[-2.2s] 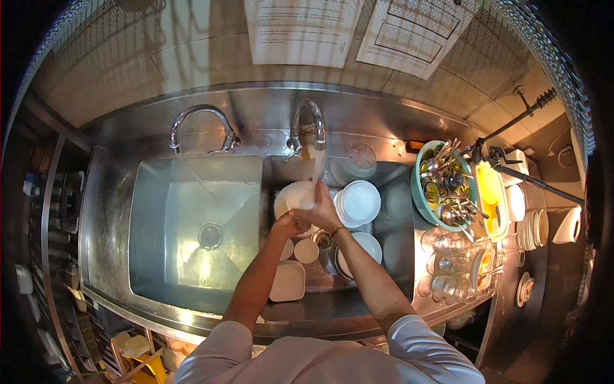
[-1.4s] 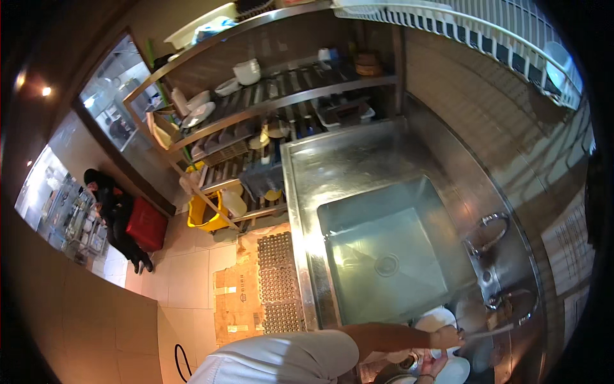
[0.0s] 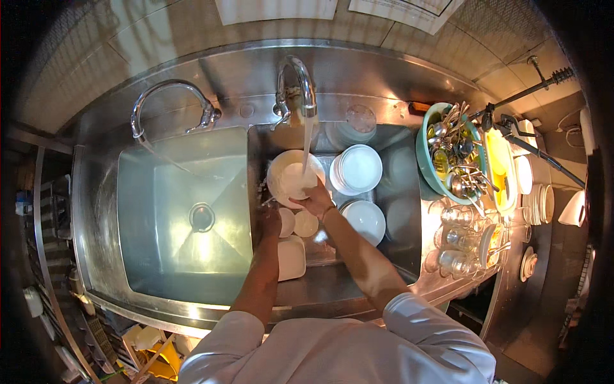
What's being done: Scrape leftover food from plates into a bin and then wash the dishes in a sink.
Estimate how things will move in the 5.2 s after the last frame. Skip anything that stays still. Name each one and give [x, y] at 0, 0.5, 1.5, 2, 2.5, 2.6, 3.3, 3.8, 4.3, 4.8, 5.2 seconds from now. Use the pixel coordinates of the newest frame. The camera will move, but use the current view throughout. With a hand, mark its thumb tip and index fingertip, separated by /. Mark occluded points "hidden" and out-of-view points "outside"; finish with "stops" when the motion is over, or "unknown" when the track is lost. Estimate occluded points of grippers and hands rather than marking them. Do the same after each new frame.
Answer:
metal serving spoon: hidden hidden [498, 248] [491, 243] [375, 200] [349, 179] [317, 169] [302, 168] [299, 185] [314, 173] [304, 170]
left hand: [275, 212]/[272, 202] [225, 223]/[223, 214] [304, 241]/[304, 237] [331, 209]/[332, 205] [184, 242]/[192, 243] [212, 217]/[228, 214] [306, 170]/[311, 170] [304, 170]/[310, 171] [299, 165]/[300, 175] [315, 171]/[312, 165] [295, 147]/[307, 157]
right hand: [301, 192]/[301, 172] [301, 181]/[302, 167] [381, 232]/[383, 221] [494, 247]/[498, 242] [385, 218]/[383, 209] [345, 200]/[345, 196] [307, 196]/[309, 191] [305, 198]/[306, 192] [295, 207]/[297, 202] [308, 200]/[310, 192] [305, 196]/[304, 187]

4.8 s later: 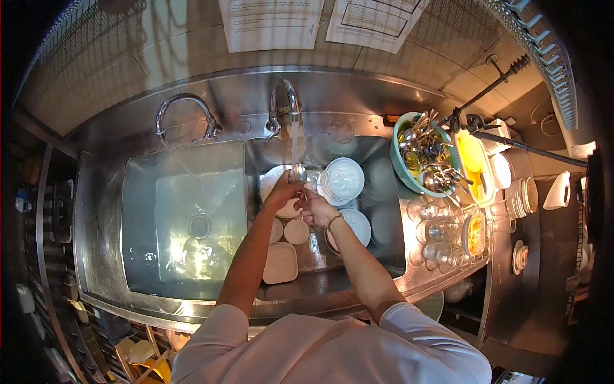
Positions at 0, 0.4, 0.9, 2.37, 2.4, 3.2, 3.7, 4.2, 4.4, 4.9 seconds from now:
small white dish: [289, 190] [289, 190] [289, 190] [289, 190] [289, 190] [289, 190] [294, 195] [306, 188] stops
metal serving spoon: [299, 179] [291, 176] [298, 175] [300, 170] [310, 170] [444, 132] hidden hidden hidden hidden
square dish with orange sauce: [475, 233] [475, 233] [475, 233] [475, 233] [475, 233] [468, 239] [464, 241] [474, 246] [378, 221] [286, 188]
left hand: [301, 179]/[298, 175] [283, 159]/[293, 168] [289, 167]/[299, 161] [288, 156]/[292, 158] [295, 158]/[299, 161] [266, 208]/[269, 210] [271, 209]/[262, 210] [271, 210]/[273, 205] [207, 228]/[205, 224] [244, 197]/[252, 195]
right hand: [296, 203]/[297, 196] [293, 200]/[292, 192] [301, 199]/[302, 181] [303, 197]/[305, 179] [312, 199]/[313, 180] [449, 140]/[452, 148] [475, 242]/[474, 251] [468, 245]/[468, 236] [390, 241]/[387, 224] [293, 204]/[294, 192]

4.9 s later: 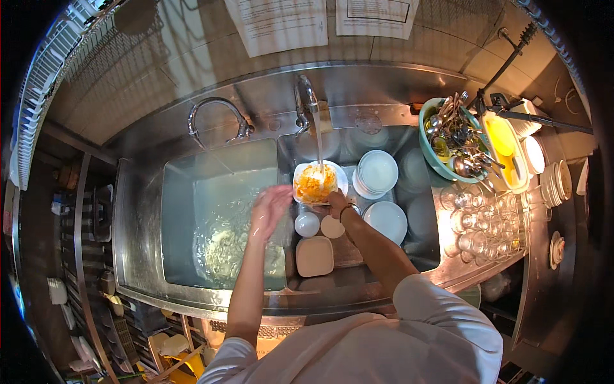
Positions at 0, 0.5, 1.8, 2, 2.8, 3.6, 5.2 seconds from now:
square dish with orange sauce: [315, 183] [322, 187] [320, 183] [324, 186] [348, 188] [341, 238] [323, 256]
left hand: [272, 193]/[281, 191] [321, 202]/[321, 199] [324, 199]/[327, 192] [305, 199]/[307, 192] [329, 163]/[327, 158] [289, 193]/[285, 188] [299, 195]/[297, 195]
right hand: [323, 199]/[324, 188] [336, 193]/[336, 190] [331, 199]/[331, 188] [334, 200]/[335, 187] [359, 193]/[359, 191] [353, 250]/[346, 253] [416, 275]/[422, 266]

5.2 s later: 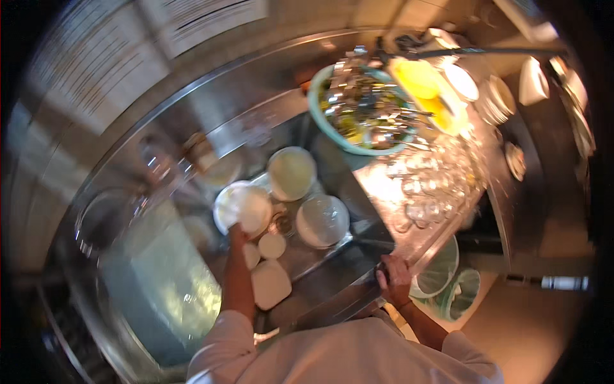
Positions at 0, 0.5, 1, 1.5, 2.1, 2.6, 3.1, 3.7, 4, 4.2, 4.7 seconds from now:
round white plate with food smears: [514, 162] [514, 162] [514, 162] [514, 162] [498, 153] [496, 169] [494, 195] [503, 203] [469, 211] [357, 241] [211, 234]
square bowl with scraps and wrappers: [517, 159] [517, 159] [517, 159] [517, 159] [501, 152] [495, 166] [505, 177] [459, 159] stops
left hand: [217, 228]/[216, 227] [218, 231]/[219, 226] [238, 251]/[240, 245] [313, 207]/[312, 201] [433, 174]/[424, 173] [489, 165]/[482, 161] [485, 175]/[483, 173] [431, 161]/[428, 156] [396, 169]/[393, 170] [269, 227]/[280, 215] [195, 215]/[185, 206]
right hand: [370, 272]/[372, 260] [373, 274]/[375, 268] [457, 259]/[458, 256] [484, 161]/[485, 159] [491, 159]/[487, 161] [485, 184]/[484, 184] [481, 206]/[480, 203] [498, 235]/[493, 219] [469, 244]/[458, 219] [367, 245]/[359, 237] [270, 220]/[272, 205]

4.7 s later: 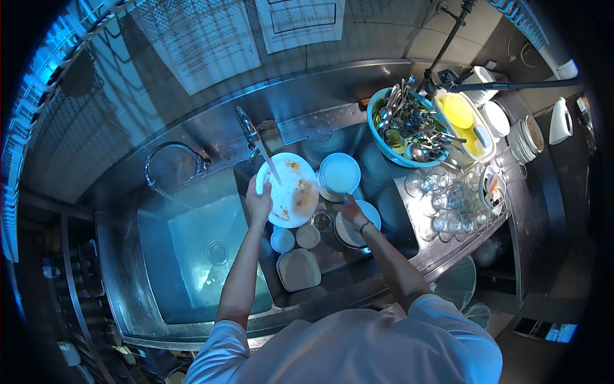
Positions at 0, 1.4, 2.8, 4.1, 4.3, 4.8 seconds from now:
round white plate with food smears: [288, 190] [296, 190] [296, 177] [294, 180] [294, 180] hidden
round white plate with dark specks: hidden hidden [338, 213] [287, 218] [288, 216] [300, 206]
left hand: [268, 184]/[261, 175] [280, 185]/[277, 180] [280, 175]/[275, 174] [297, 229]/[291, 209] [300, 214]/[293, 196] [283, 185]/[276, 181]
right hand: [330, 203]/[334, 193] [299, 213]/[304, 196] [349, 206]/[352, 201] [309, 223]/[304, 221] [311, 220]/[307, 218] [314, 215]/[307, 213]

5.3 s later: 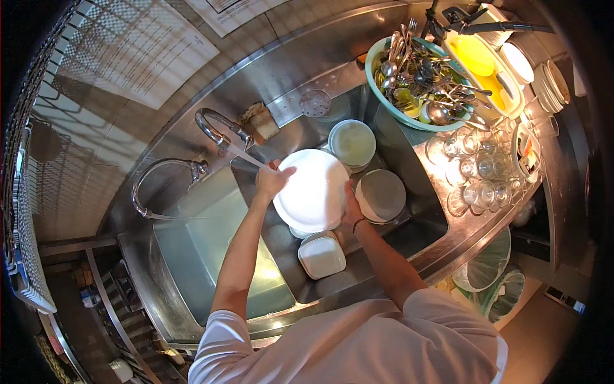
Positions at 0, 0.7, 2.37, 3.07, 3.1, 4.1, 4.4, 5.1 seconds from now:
round white plate with food smears: hidden [301, 196] [309, 182] [331, 188] [288, 204] [308, 154] [308, 154] hidden
round white plate with dark specks: [311, 190] [360, 182] hidden hidden hidden hidden hidden hidden
white bowl: [352, 144] [352, 144] [352, 144] [352, 144] [352, 144] [346, 142] [357, 139] [368, 61]
left hand: [291, 166]/[280, 165] [281, 194]/[275, 199] [286, 180]/[292, 175] [289, 200]/[292, 197] [283, 204]/[286, 201] [344, 142]/[339, 149] [341, 144]/[339, 136] [316, 150]/[275, 135]
right hand: [350, 180]/[334, 183] [368, 174]/[372, 165] [314, 194]/[320, 177] [344, 192]/[348, 185] [348, 186]/[356, 179] [367, 155]/[367, 161] [371, 152]/[368, 155] [386, 125]/[388, 83]

